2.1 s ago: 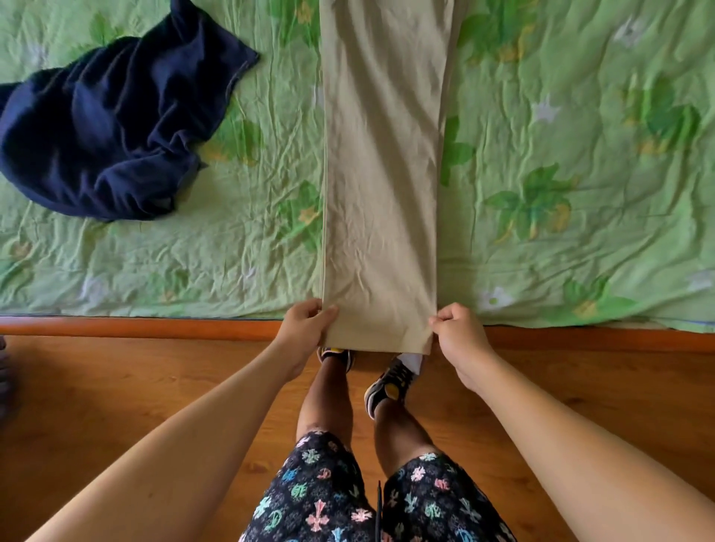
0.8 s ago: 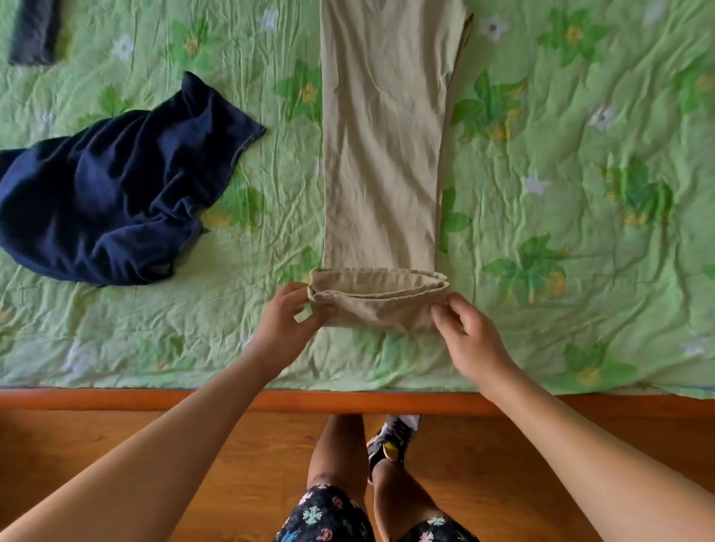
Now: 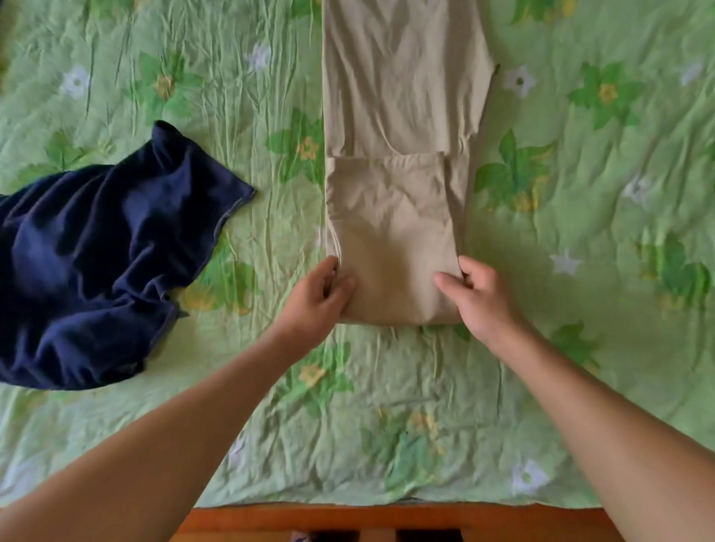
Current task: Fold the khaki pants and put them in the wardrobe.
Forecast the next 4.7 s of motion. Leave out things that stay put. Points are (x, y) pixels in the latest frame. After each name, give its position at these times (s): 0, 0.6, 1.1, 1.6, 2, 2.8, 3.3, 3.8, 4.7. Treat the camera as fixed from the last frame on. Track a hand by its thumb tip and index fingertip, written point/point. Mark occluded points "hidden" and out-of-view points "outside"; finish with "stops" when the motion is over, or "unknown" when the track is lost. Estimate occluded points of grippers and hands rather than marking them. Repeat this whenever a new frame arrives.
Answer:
khaki pants: (400, 156) (410, 232) (411, 229) (414, 176) (407, 166) (410, 232) (412, 271) (413, 254) (411, 246)
left hand: (352, 280)/(350, 289) (360, 386)/(366, 381) (362, 263)/(358, 280) (343, 165)/(350, 157) (354, 290)/(357, 293) (353, 385)/(359, 395) (353, 283)/(342, 268) (340, 155)/(347, 140) (386, 291)/(373, 246)
right hand: (432, 275)/(440, 286) (451, 393)/(465, 380) (446, 262)/(446, 271) (460, 154)/(459, 164) (450, 263)/(450, 264) (463, 369)/(457, 362) (446, 278)/(455, 267) (448, 138)/(459, 155) (465, 286)/(497, 245)

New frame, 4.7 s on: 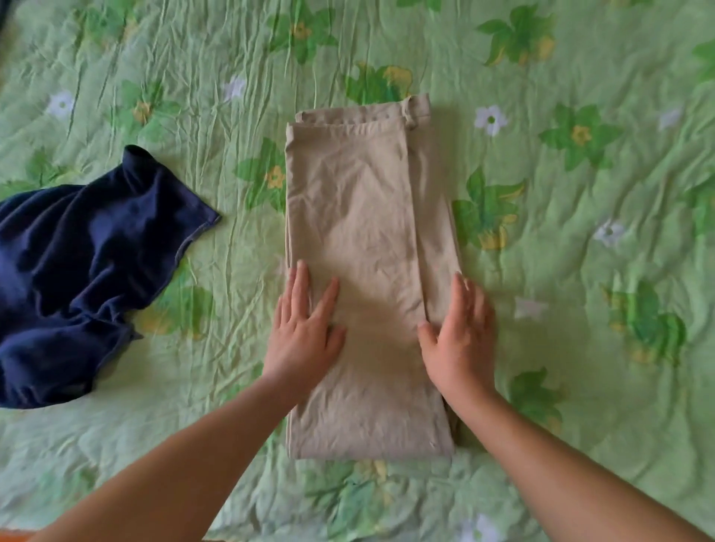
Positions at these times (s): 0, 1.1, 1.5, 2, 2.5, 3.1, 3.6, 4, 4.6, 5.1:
khaki pants: (371, 279) (371, 280) (368, 283) (368, 283) (364, 255) (366, 266) (366, 266) (366, 266) (373, 277) (372, 202)
left hand: (343, 324)/(332, 278) (342, 357)/(333, 311) (337, 361)/(324, 314) (328, 246)/(308, 201) (300, 120)/(298, 109) (341, 196)/(329, 155) (330, 361)/(329, 320) (334, 424)/(327, 376) (289, 390)/(305, 370) (284, 205)/(288, 222)
right hand: (424, 323)/(458, 283) (467, 291)/(473, 279) (423, 323)/(445, 275) (356, 253)/(370, 205) (386, 117)/(386, 117) (358, 199)/(373, 155) (380, 377)/(390, 326) (388, 429)/(398, 372) (472, 402)/(415, 374) (437, 210)/(429, 214)

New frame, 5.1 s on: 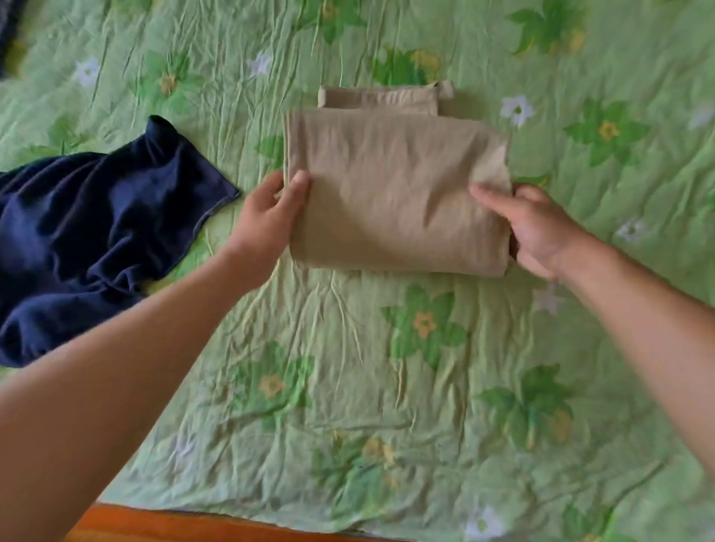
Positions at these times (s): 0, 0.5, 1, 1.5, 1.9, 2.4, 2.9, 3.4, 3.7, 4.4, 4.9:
khaki pants: (397, 184) (388, 244) (392, 258) (392, 239) (392, 243) (392, 243) (396, 277) (421, 209) (412, 239) stops
left hand: (310, 180)/(311, 199) (319, 300)/(322, 303) (310, 264)/(314, 261) (332, 232)/(306, 185) (362, 276)/(361, 230) (377, 191)/(370, 156) (337, 214)/(337, 210) (337, 293)/(364, 244) (364, 273)/(363, 235) (399, 208)/(390, 164) (364, 249)/(352, 200)
right hand: (464, 194)/(454, 199) (432, 305)/(447, 299) (450, 273)/(454, 270) (446, 257)/(473, 211) (401, 306)/(415, 257) (395, 200)/(419, 162) (454, 228)/(454, 216) (484, 299)/(468, 258) (433, 294)/(443, 268) (417, 208)/(437, 167) (449, 268)/(469, 227)

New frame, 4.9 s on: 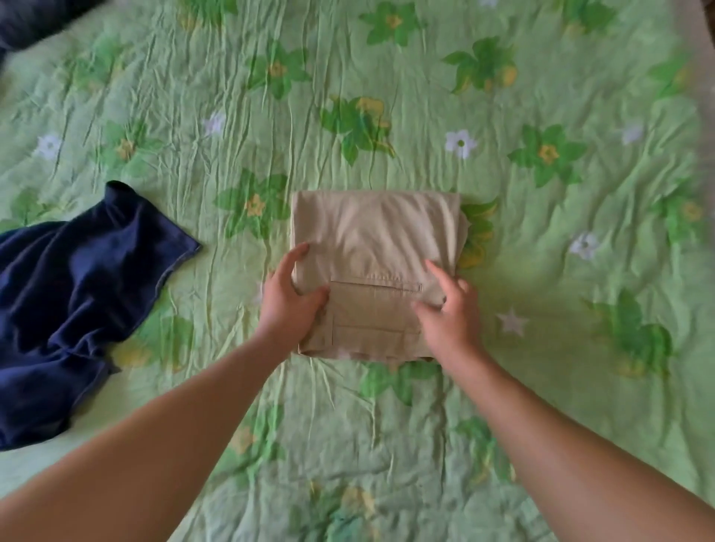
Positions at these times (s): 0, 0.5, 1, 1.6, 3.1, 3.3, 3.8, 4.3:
khaki pants: (375, 274) (417, 301) hidden hidden hidden hidden hidden hidden
left hand: (325, 289)/(309, 243) (323, 337)/(312, 232) unknown
right hand: (411, 300)/(425, 257) (530, 331)/(499, 241) unknown

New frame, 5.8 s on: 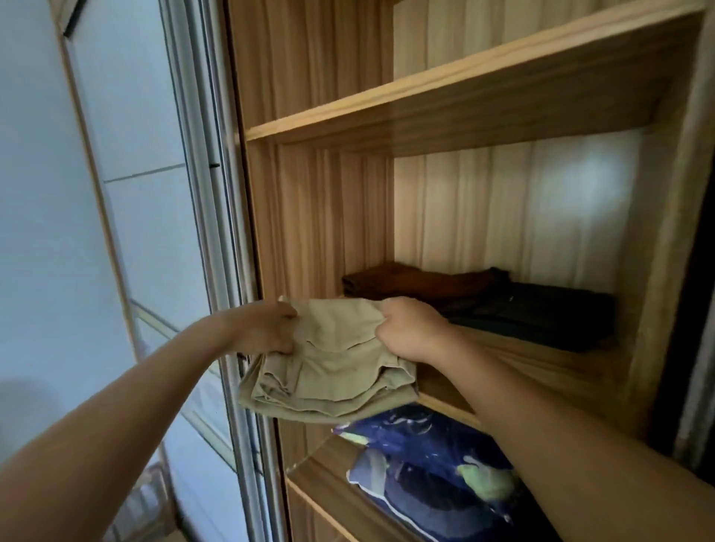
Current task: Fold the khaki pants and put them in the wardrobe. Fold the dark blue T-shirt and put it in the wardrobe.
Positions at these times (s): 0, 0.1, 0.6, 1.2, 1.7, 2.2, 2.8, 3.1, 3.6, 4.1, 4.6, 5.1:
khaki pants: (333, 358) (349, 342) (448, 305) (510, 294) (518, 300) (510, 297) (514, 295) (499, 291) (433, 285) hidden hidden hidden
left hand: (294, 346)/(296, 322) (316, 329)/(317, 300) (418, 289)/(429, 263) (483, 280)/(488, 267) (526, 298)/(517, 280) (511, 291)/(509, 273) (517, 301)/(509, 284) (498, 309)/(496, 293) (484, 411)/(506, 400) unknown
right hand: (382, 327)/(378, 326) (396, 317)/(391, 318) (508, 288)/(501, 293) (553, 274)/(567, 278) (522, 295)/(554, 292) (537, 300)/(552, 313) (527, 303)/(556, 303) (526, 335)/(563, 319) (504, 465)/(554, 515) unknown

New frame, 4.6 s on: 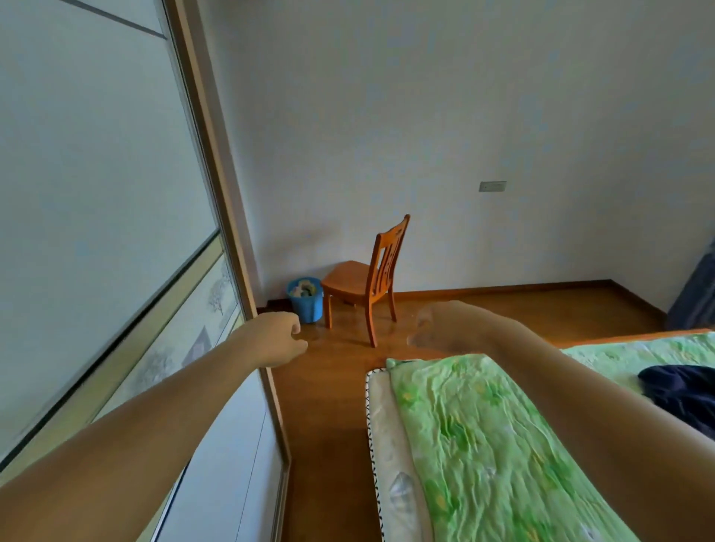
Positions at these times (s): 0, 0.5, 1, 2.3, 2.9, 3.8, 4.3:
left hand: (306, 341)/(299, 329) (325, 258)/(319, 256) (352, 231)/(348, 229) (426, 211)/(430, 211) (533, 219)/(539, 219) (672, 284)/(687, 292) (690, 334)/(702, 346)
right hand: (404, 338)/(416, 323) (390, 260)/(395, 259) (391, 232)/(398, 231) (448, 222)/(459, 226) (551, 235)/(562, 241) (657, 302)/(668, 319) (652, 351)/(656, 364)

